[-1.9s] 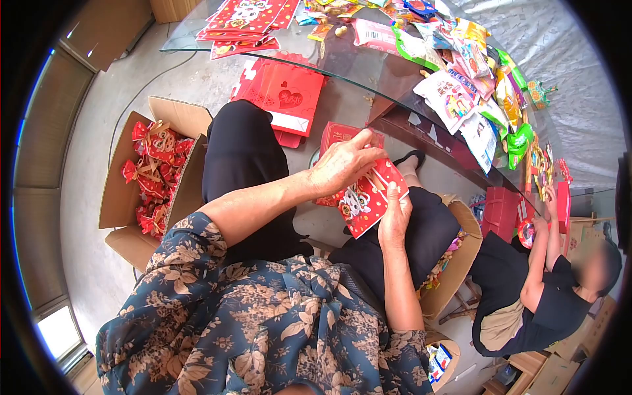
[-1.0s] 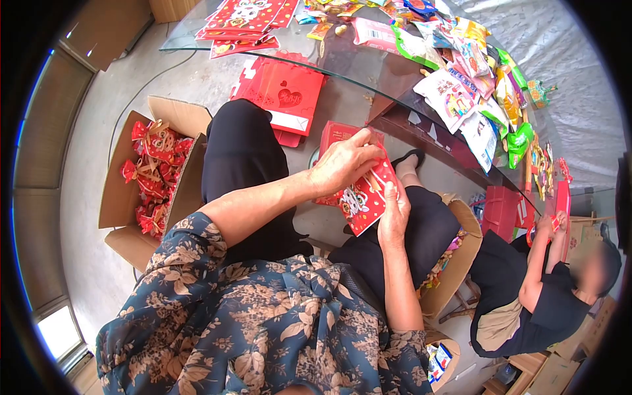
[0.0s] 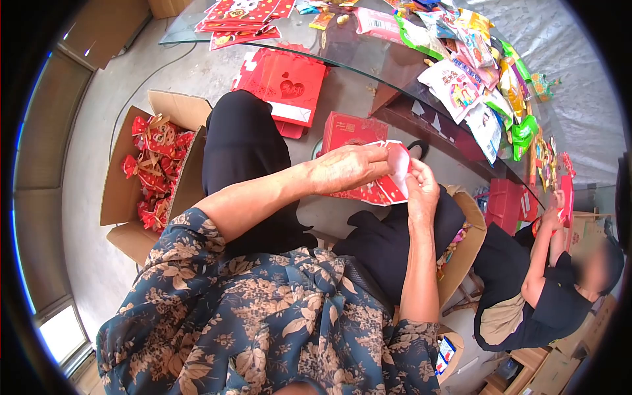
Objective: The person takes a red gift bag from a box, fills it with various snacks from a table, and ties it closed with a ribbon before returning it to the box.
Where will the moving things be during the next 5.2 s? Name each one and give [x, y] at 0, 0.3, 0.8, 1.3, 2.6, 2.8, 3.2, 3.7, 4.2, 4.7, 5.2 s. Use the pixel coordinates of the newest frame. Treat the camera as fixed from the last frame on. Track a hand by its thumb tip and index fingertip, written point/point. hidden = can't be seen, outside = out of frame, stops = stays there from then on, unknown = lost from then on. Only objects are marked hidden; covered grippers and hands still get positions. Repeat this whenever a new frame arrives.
red polka-dot drawstring gift bag: [383, 181] [384, 180] [382, 185] [393, 178] [375, 170] [377, 161] [377, 140] [367, 132] [361, 135] [356, 139] [355, 149]
white and blue snack packet: [436, 24] [436, 24] [436, 24] [436, 24] [436, 24] [436, 24] [436, 22] [452, 17] [419, 136] [403, 149] [400, 145]
left hand: [372, 177]/[378, 172] [368, 185]/[378, 178] [380, 206]/[389, 200] [376, 215]/[383, 210] [383, 186]/[375, 172] [384, 182]/[376, 168] [383, 159]/[376, 147] [374, 147]/[366, 140] [370, 155]/[366, 149] [368, 154]/[365, 149] [362, 151]/[362, 147]
right hand: [407, 175]/[408, 160] [420, 182]/[422, 166] [386, 178]/[375, 168] [373, 167]/[364, 166] [456, 136]/[457, 125] [447, 106]/[448, 96] [439, 40]/[438, 23] [486, 40]/[478, 32] [457, 167]/[447, 153] [436, 180]/[429, 165] [429, 177]/[421, 169]

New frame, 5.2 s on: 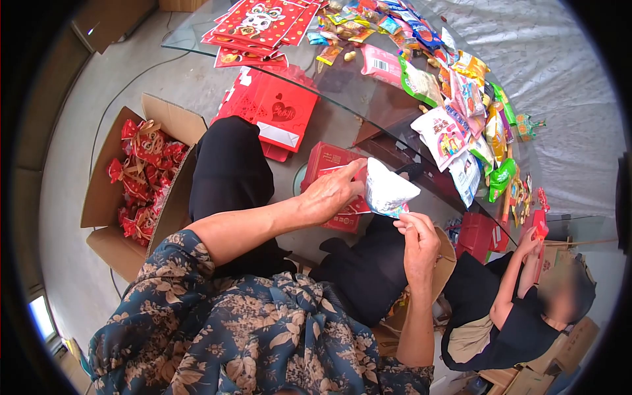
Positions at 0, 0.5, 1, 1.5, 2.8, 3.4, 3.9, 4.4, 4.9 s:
red polka-dot drawstring gift bag: [346, 192] [349, 201] [349, 203] [346, 195] [327, 186] [336, 192] [341, 192] [344, 190] [350, 210]
white and blue snack packet: [387, 191] [385, 198] [389, 204] [383, 207] [377, 197] [382, 196] [380, 211] [376, 213] [373, 212]
left hand: [352, 194]/[352, 190] [358, 193]/[359, 187] [353, 188]/[361, 183] [352, 187]/[357, 182] [348, 209]/[356, 208] [348, 212]/[359, 212] [351, 213]/[362, 212] [356, 210]/[361, 208] [353, 208]/[358, 206]
right hand: [411, 224]/[404, 216] [400, 218]/[407, 211] [408, 214]/[409, 212] [408, 214]/[408, 210] [384, 215]/[384, 213] [400, 211]/[397, 210] [385, 214]/[380, 211] [378, 217]/[375, 215] [384, 216]/[379, 215]

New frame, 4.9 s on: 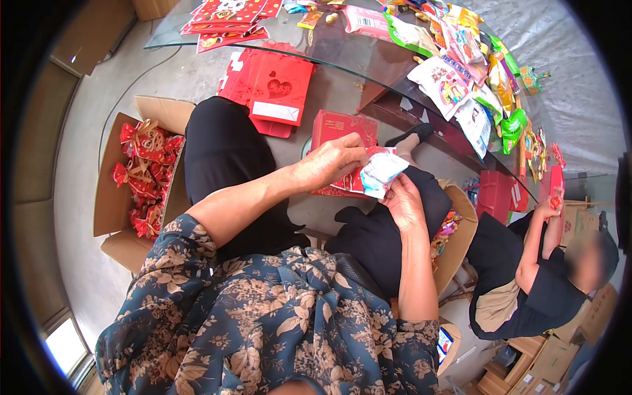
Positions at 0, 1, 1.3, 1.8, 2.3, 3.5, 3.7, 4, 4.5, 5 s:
red polka-dot drawstring gift bag: [355, 170] [370, 167] [356, 187] [366, 185] [370, 196] [370, 166] [366, 153] [366, 155] [361, 158] [362, 140]
white and blue snack packet: [382, 172] [379, 179] [381, 177] [376, 176] [367, 186] [380, 188] [379, 193] [382, 194] [368, 192] [371, 197]
left hand: [357, 166]/[362, 163] [358, 168]/[362, 165] [354, 172]/[358, 169] [368, 175]/[369, 162] [369, 182]/[370, 172] [371, 200]/[382, 163] [369, 208]/[385, 172] [370, 189]/[378, 166] [361, 160]/[363, 153] [369, 180]/[372, 174]
right hand: [393, 173]/[388, 174] [395, 178]/[392, 178] [395, 177]/[395, 167] [387, 174]/[388, 167] [386, 180]/[390, 174] [394, 187]/[393, 182] [397, 186]/[393, 179] [399, 187]/[396, 179] [387, 185]/[382, 180] [385, 184]/[383, 176]

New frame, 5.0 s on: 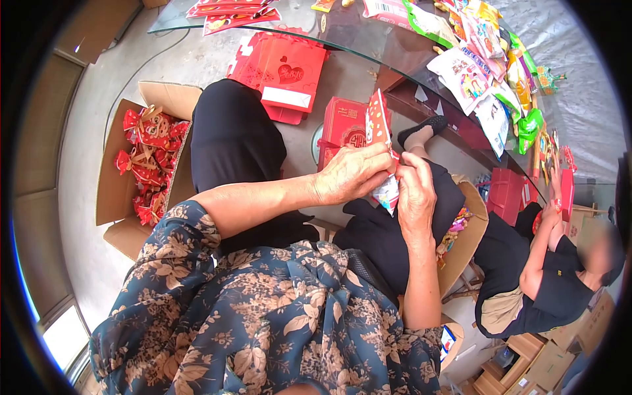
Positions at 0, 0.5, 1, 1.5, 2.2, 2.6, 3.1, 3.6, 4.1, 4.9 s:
red polka-dot drawstring gift bag: [379, 130] [374, 123] [383, 125] [414, 169] [373, 191] [372, 178] [390, 176] [393, 159] [372, 134] [368, 129]
left hand: [385, 174]/[389, 168] [385, 173]/[387, 167] [388, 185]/[393, 179] [387, 180]/[390, 163] [377, 167]/[366, 162] [363, 160]/[360, 153] [365, 168]/[380, 166] [362, 157]/[368, 154] [356, 140]/[360, 138] [360, 135]/[361, 131]
right hand: [401, 178]/[400, 170] [379, 174]/[395, 154] [386, 164]/[397, 155] [422, 174]/[423, 169] [376, 212]/[376, 192] [398, 186]/[391, 184] [415, 184]/[411, 184] [429, 156]/[425, 150] [336, 19]/outside outside

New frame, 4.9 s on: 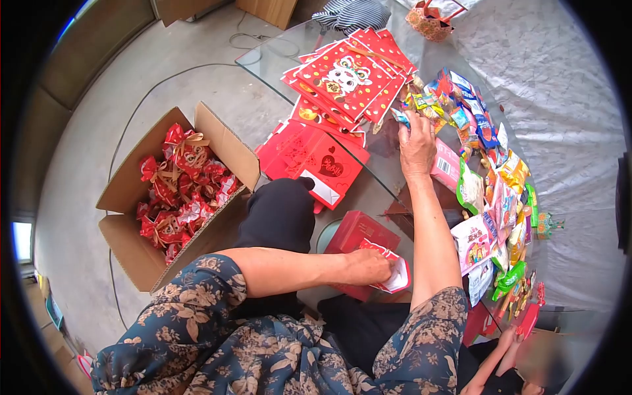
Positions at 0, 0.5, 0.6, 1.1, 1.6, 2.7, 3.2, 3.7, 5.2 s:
red polka-dot drawstring gift bag: [385, 269] [382, 273] [382, 273] [382, 276] [384, 282] [391, 283] [396, 285] [379, 282] [374, 281]
handful of small wrapped candies and peanuts: [406, 120] [427, 128] [434, 129] [443, 165] [410, 275] hidden hidden hidden hidden
left hand: [377, 272]/[379, 267] [370, 272]/[372, 270] [377, 273]/[377, 271] [375, 273]/[380, 272] [367, 284]/[376, 285] [370, 284]/[373, 285] [380, 283]/[388, 283] [400, 273]/[399, 268] [392, 264]/[392, 257]
right hand: [404, 127]/[409, 112] [424, 129]/[430, 125] [435, 130]/[437, 130] [456, 158]/[447, 156] [421, 278]/[415, 274] [420, 284]/[416, 276] [395, 294]/[393, 289] [404, 294]/[397, 289] [379, 293]/[376, 292]

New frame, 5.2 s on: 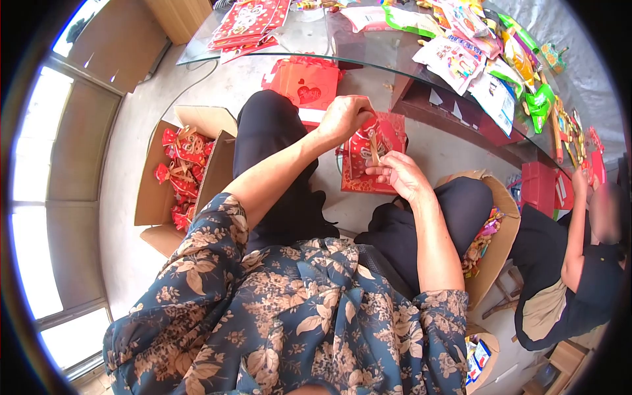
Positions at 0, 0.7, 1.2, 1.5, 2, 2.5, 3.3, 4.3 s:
left hand: [371, 116]/[367, 111] [374, 138]/[376, 155] [376, 136]/[381, 146] [377, 135]/[381, 145] [380, 138]/[385, 148] [376, 133]/[384, 139] [383, 141]/[389, 154] [375, 142]/[377, 146]
right hand: [383, 158]/[381, 159] [389, 154]/[385, 155] [390, 159]/[384, 164] [387, 150]/[376, 161] [378, 158]/[374, 162] [369, 175]/[366, 186] [380, 150]/[372, 155] [395, 134]/[397, 126]

